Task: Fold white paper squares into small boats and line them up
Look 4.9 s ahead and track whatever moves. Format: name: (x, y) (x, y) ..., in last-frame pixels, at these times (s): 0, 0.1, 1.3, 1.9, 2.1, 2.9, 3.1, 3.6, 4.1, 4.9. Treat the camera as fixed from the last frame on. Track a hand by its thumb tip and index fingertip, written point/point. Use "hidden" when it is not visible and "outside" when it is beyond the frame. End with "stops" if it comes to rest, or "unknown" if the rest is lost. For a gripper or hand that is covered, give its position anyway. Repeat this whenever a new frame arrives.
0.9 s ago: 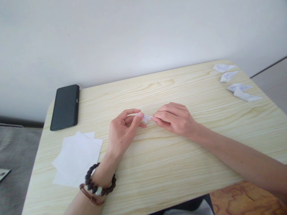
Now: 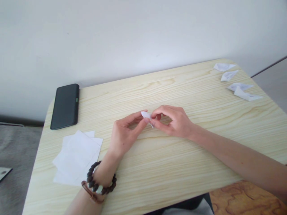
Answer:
left hand: (149, 120)/(148, 112) (150, 120)/(148, 112) (140, 122)/(138, 131) (140, 121)/(139, 128) (142, 124)/(140, 129) (146, 124)/(148, 120) (147, 120)/(148, 121) (149, 121)/(147, 119) stops
right hand: (151, 123)/(153, 119) (151, 123)/(151, 118) (154, 116)/(159, 122) (156, 116)/(158, 120) (155, 118)/(151, 115) (155, 120)/(152, 118) (153, 122)/(151, 121) (154, 124)/(150, 114) (155, 119)/(154, 118) (154, 120)/(155, 123)

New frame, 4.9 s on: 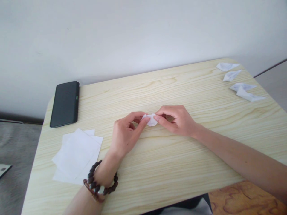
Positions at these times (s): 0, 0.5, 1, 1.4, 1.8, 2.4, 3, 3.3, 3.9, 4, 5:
white folded paper boat: (152, 120) (150, 124) (152, 120) (150, 118) (151, 117) (153, 120) (152, 122) (152, 122) (148, 109) (148, 109) (149, 115)
left hand: (150, 119)/(147, 117) (149, 119)/(149, 123) (155, 126)/(150, 118) (154, 123)/(151, 123) (152, 120)/(152, 127) (150, 119)/(151, 118) (151, 119)/(150, 119) (151, 119)/(150, 121) (133, 109)/(134, 110) (132, 109)/(133, 111) (141, 120)/(143, 121)
right hand: (155, 119)/(156, 122) (154, 123)/(163, 127) (156, 116)/(160, 122) (154, 122)/(165, 126) (155, 123)/(164, 125) (155, 126)/(165, 127) (154, 121)/(157, 124) (154, 120)/(155, 121) (163, 106)/(161, 106) (163, 105)/(162, 106) (155, 122)/(157, 118)

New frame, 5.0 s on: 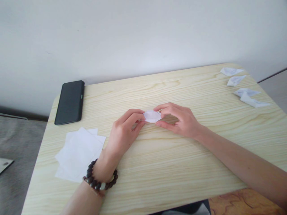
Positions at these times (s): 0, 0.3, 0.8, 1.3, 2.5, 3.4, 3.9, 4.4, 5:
white folded paper boat: (152, 116) (152, 117) (150, 118) (151, 117) (151, 117) (152, 120) (151, 122) (151, 119) (153, 122)
left hand: (144, 121)/(146, 122) (147, 123)/(149, 119) (145, 121)/(148, 119) (146, 122)/(146, 120) (148, 121)/(146, 122) (150, 122)/(152, 121) (145, 120)/(146, 119) (149, 123)/(148, 119) (152, 125)/(154, 122)
right hand: (158, 124)/(160, 120) (158, 123)/(160, 122) (156, 124)/(156, 124) (156, 126)/(155, 123) (156, 118)/(159, 119) (158, 120)/(158, 124) (159, 119)/(158, 117) (157, 130)/(154, 120) (157, 125)/(156, 124)

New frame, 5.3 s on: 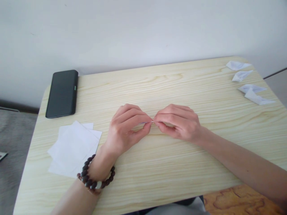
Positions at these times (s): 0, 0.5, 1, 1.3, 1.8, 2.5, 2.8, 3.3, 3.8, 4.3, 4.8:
white folded paper boat: (152, 122) (152, 120) (151, 114) (150, 112) (149, 114) (149, 111) (152, 114) (152, 114) (151, 113) (152, 110) (154, 104)
left hand: (151, 123)/(152, 124) (149, 122)/(141, 125) (140, 116)/(139, 118) (139, 115)/(136, 119) (150, 127)/(148, 111) (147, 123)/(144, 111) (141, 119)/(142, 119) (141, 121)/(146, 120) (142, 116)/(144, 115) (141, 109)/(144, 113) (145, 101)/(143, 108)
right hand: (158, 124)/(156, 124) (157, 120)/(161, 122) (161, 114)/(161, 115) (162, 111)/(159, 111) (161, 113)/(161, 110) (164, 111)/(164, 113) (166, 113)/(162, 113) (163, 114)/(160, 115) (161, 115)/(159, 116) (162, 110)/(159, 112) (163, 103)/(158, 105)

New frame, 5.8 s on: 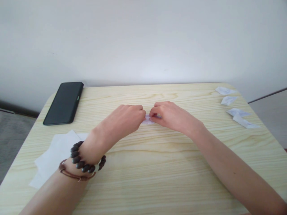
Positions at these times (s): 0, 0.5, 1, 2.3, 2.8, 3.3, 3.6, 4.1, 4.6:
left hand: (138, 116)/(137, 122) (136, 123)/(138, 120) (138, 120)/(141, 121) (142, 117)/(139, 120) (139, 117)/(140, 118) (139, 116)/(141, 118) (137, 115)/(139, 118) (143, 116)/(145, 118) (142, 114)/(138, 120)

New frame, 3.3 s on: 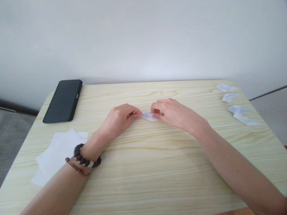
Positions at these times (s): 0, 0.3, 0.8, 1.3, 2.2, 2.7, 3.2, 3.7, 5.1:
left hand: (138, 114)/(140, 116) (137, 113)/(138, 115) (143, 114)/(145, 116) (141, 111)/(137, 118) (148, 118)/(150, 110) (135, 116)/(135, 117) (135, 111)/(136, 115) (134, 114)/(134, 115) (150, 115)/(150, 119)
right hand: (155, 114)/(155, 117) (153, 114)/(154, 117) (153, 114)/(153, 118) (153, 113)/(152, 116) (155, 121)/(152, 111) (162, 116)/(160, 113) (160, 114)/(160, 116) (162, 111)/(161, 111) (161, 114)/(157, 114)

